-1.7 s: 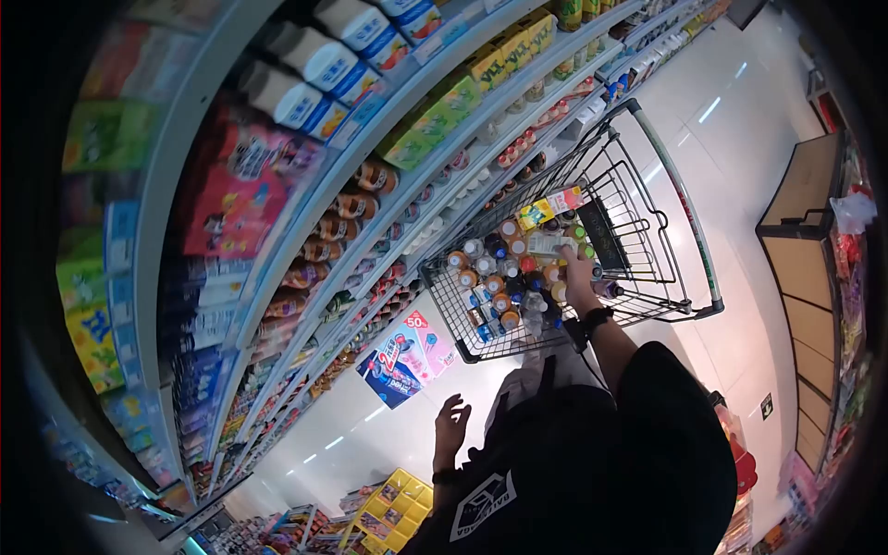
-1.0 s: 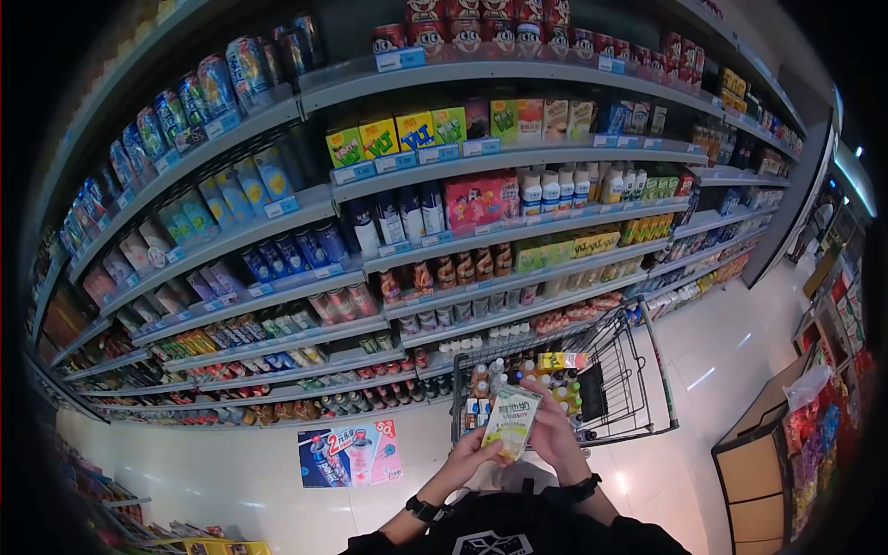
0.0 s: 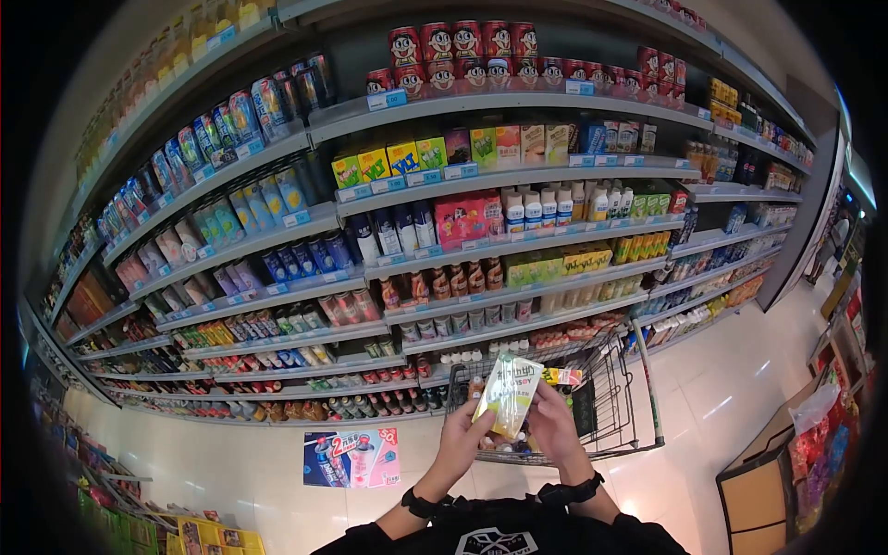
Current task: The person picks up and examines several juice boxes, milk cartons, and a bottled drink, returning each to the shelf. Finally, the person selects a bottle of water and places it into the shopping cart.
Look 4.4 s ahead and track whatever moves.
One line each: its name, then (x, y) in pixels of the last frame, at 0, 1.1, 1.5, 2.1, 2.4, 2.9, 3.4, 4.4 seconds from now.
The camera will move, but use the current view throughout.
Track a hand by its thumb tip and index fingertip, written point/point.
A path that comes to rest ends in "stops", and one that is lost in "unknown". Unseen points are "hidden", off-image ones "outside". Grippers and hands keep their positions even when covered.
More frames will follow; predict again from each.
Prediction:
white and green Vitasoy carton: (506, 395) (548, 374) (567, 361) (587, 154) (570, 131) (565, 141) stops
bright green VLT carton: (431, 154) (431, 154) (431, 154) (431, 154) (431, 154) (431, 154) (431, 154) (477, 148)
left hand: (495, 415)/(500, 408) (533, 399)/(571, 385) (579, 399)/(553, 356) (481, 352)/(479, 346) (450, 367)/(448, 365) (451, 360)/(448, 358) (446, 361)/(441, 358) (461, 349)/(455, 346)
right hand: (537, 405)/(520, 376) (585, 387)/(570, 353) (586, 386)/(577, 346) (576, 153)/(598, 140) (551, 129)/(582, 115) (538, 136)/(559, 121) (459, 146)/(455, 124) (475, 140)/(473, 121)

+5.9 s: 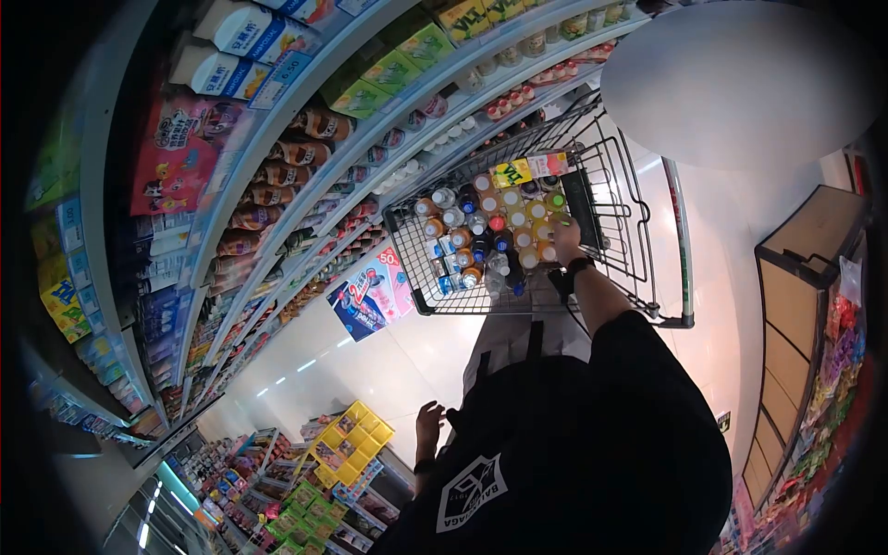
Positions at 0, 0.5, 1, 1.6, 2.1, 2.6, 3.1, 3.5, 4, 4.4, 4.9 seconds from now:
pink peach oolong tea carton: (548, 164) hidden hidden (289, 243) (305, 261) (311, 264) (297, 250) (295, 220) (345, 230) (369, 224) (403, 250)
green and yellow lime tea VLT carton: (72, 325) (72, 325) (72, 325) (72, 325) (77, 328) (50, 397) (35, 285) (47, 266) stops
left hand: (438, 407)/(435, 401) (454, 430)/(450, 430) (424, 381)/(414, 369) (188, 424)/(188, 398) (192, 412)/(195, 393) (199, 392)/(209, 374) (188, 406)/(196, 374) (170, 410)/(177, 380) (175, 439)/(184, 444) (226, 447)/(225, 403) (235, 430)/(267, 428)
right hand: (549, 223)/(555, 220) (539, 162)/(544, 147) (484, 248)/(487, 226) (122, 415)/(104, 408) (87, 359)/(66, 361) unknown

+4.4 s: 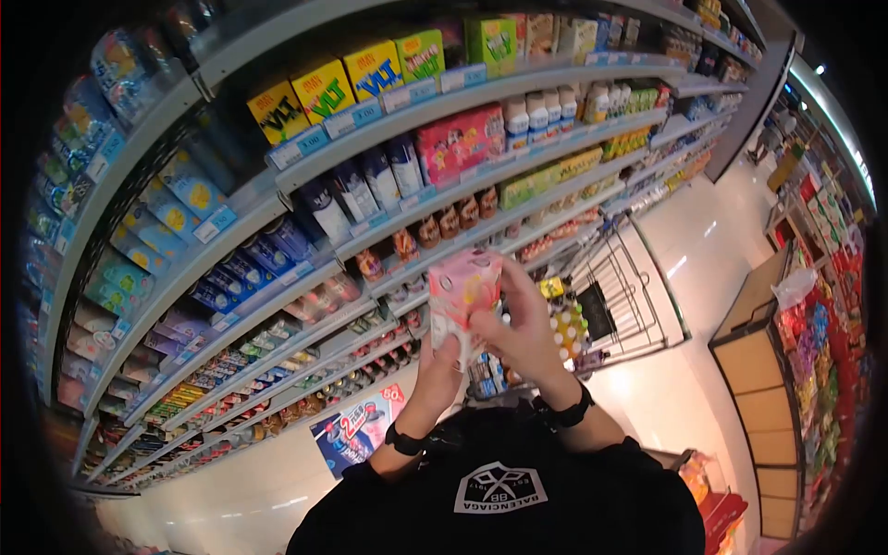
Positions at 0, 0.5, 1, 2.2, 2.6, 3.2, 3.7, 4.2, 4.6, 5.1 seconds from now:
pink peach oolong tea carton: (465, 298) (483, 332) (565, 301) (629, 280) (611, 260) (594, 126) (534, 30) hidden hidden hidden
left hand: (463, 332)/(458, 297) (445, 341)/(496, 337) (570, 327)/(555, 298) (651, 313)/(666, 300) (639, 288)/(606, 257) (570, 252)/(569, 242) (523, 299)/(519, 297) (517, 325)/(508, 322) (511, 408)/(500, 404) (500, 467)/(497, 471)
right hand: (462, 324)/(485, 252) (499, 339)/(502, 299) (590, 338)/(598, 274) (666, 259)/(637, 251) (647, 252)/(628, 228) (599, 141)/(627, 99) (527, 35)/(557, 9) (571, 121)/(579, 102) (566, 324)/(567, 317) (549, 278)/(545, 285)

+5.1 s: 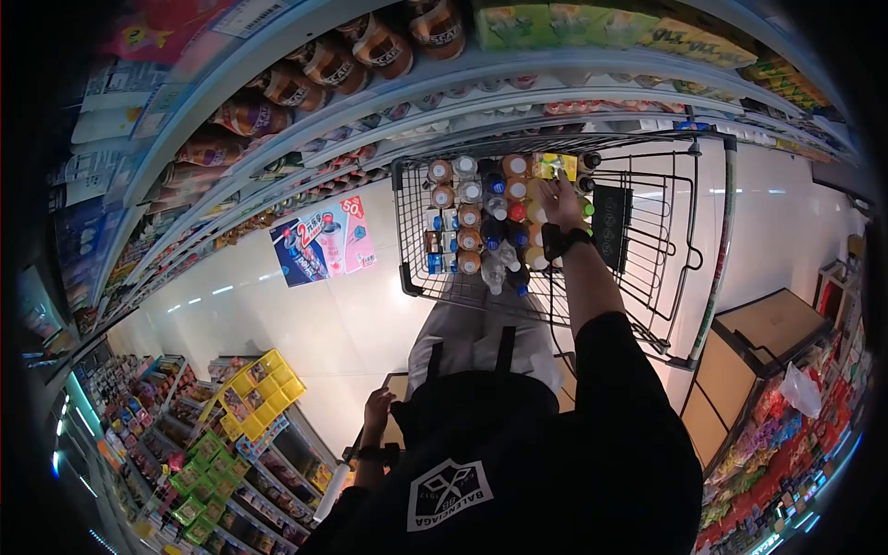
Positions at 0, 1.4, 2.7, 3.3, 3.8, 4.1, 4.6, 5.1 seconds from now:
yellow VLT lemon tea carton: (558, 166) (488, 498) (357, 540) (428, 538) (329, 521) (289, 500) (250, 498) (199, 466)
left hand: (388, 391)/(390, 387) (454, 463)/(448, 390) (356, 546)/(375, 487) (432, 527)/(422, 494) (328, 530)/(297, 500) (281, 511)/(264, 484) (243, 492)/(260, 477) (182, 450)/(202, 458)
right hand: (562, 170)/(552, 174) (541, 452)/(525, 395) (587, 460)/(596, 438) (444, 531)/(443, 506) (348, 504)/(329, 479) (300, 486)/(292, 467) (252, 507)/(245, 494) (197, 474)/(183, 451)

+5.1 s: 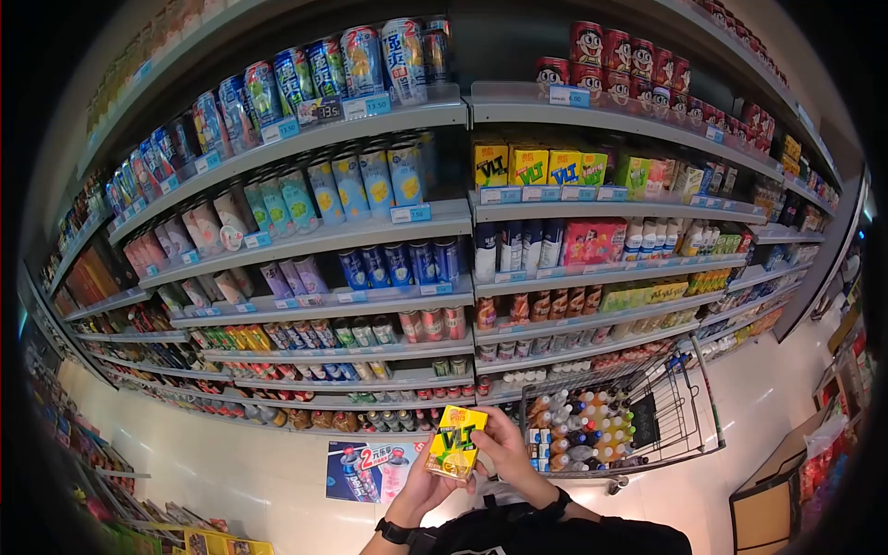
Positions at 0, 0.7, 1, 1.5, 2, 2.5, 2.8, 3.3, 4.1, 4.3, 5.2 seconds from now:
yellow VLT lemon tea carton: (457, 443) (497, 246) (487, 187) (492, 153) (502, 169) stops
blue Vitasoy carton: (534, 464) (534, 464) (534, 464) (534, 464) (534, 464) (534, 464) (534, 464) (536, 460) (549, 448) (558, 438) (646, 414)
white and green breakfast milk carton: hidden hidden hidden hidden hidden hidden hidden hidden hidden (572, 437) (671, 418)
left hand: (427, 432)/(471, 433) (490, 268)/(470, 230) (481, 204)/(467, 179) (486, 166)/(467, 150) (493, 182)/(478, 160) (500, 189)/(485, 158) (492, 336)/(494, 323) (398, 498)/(398, 493) (419, 504)/(417, 502) (445, 481)/(442, 472) (630, 412)/(636, 402)
right hand: (471, 434)/(470, 410) (490, 258)/(506, 221) (506, 191)/(519, 171) (559, 343)/(562, 341) (568, 415)/(573, 414) (555, 448)/(561, 451) (553, 457)/(559, 456) (533, 462)/(550, 464) (545, 452)/(564, 448) (559, 444)/(578, 438) (671, 406)/(662, 388)

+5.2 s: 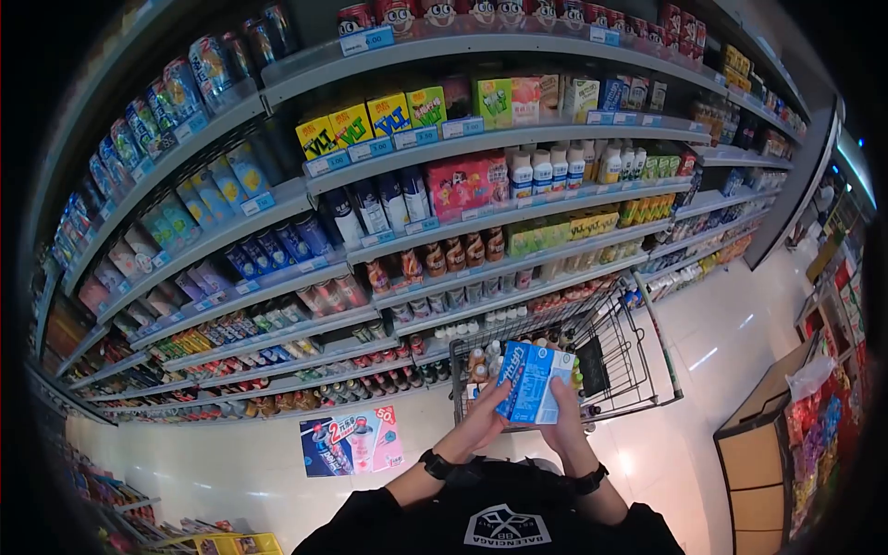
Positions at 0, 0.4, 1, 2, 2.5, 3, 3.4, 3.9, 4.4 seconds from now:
blue Vitasoy carton: (524, 383) (534, 393) (545, 406) (594, 383) (604, 339) (599, 324) (641, 335) (736, 350) (760, 314)
white and green breakfast milk carton: (559, 387) (612, 384) (587, 405) (642, 382) (672, 337) (702, 304) (717, 305) (771, 327) (783, 300)
left hand: (502, 381)/(518, 366) (521, 386)/(539, 378) (547, 407)/(533, 388) (595, 378)/(591, 367) (588, 326)/(608, 322) (581, 314)/(608, 306) (631, 323)/(646, 312) (732, 343)/(743, 333) (760, 308)/(758, 297)
right hand: (553, 375)/(550, 349) (638, 365)/(602, 355) (613, 379)/(582, 374) (665, 366)/(638, 356) (685, 320)/(670, 316) (704, 292)/(681, 287) (726, 288)/(707, 290) (773, 310)/(757, 311) (785, 282)/(772, 281)

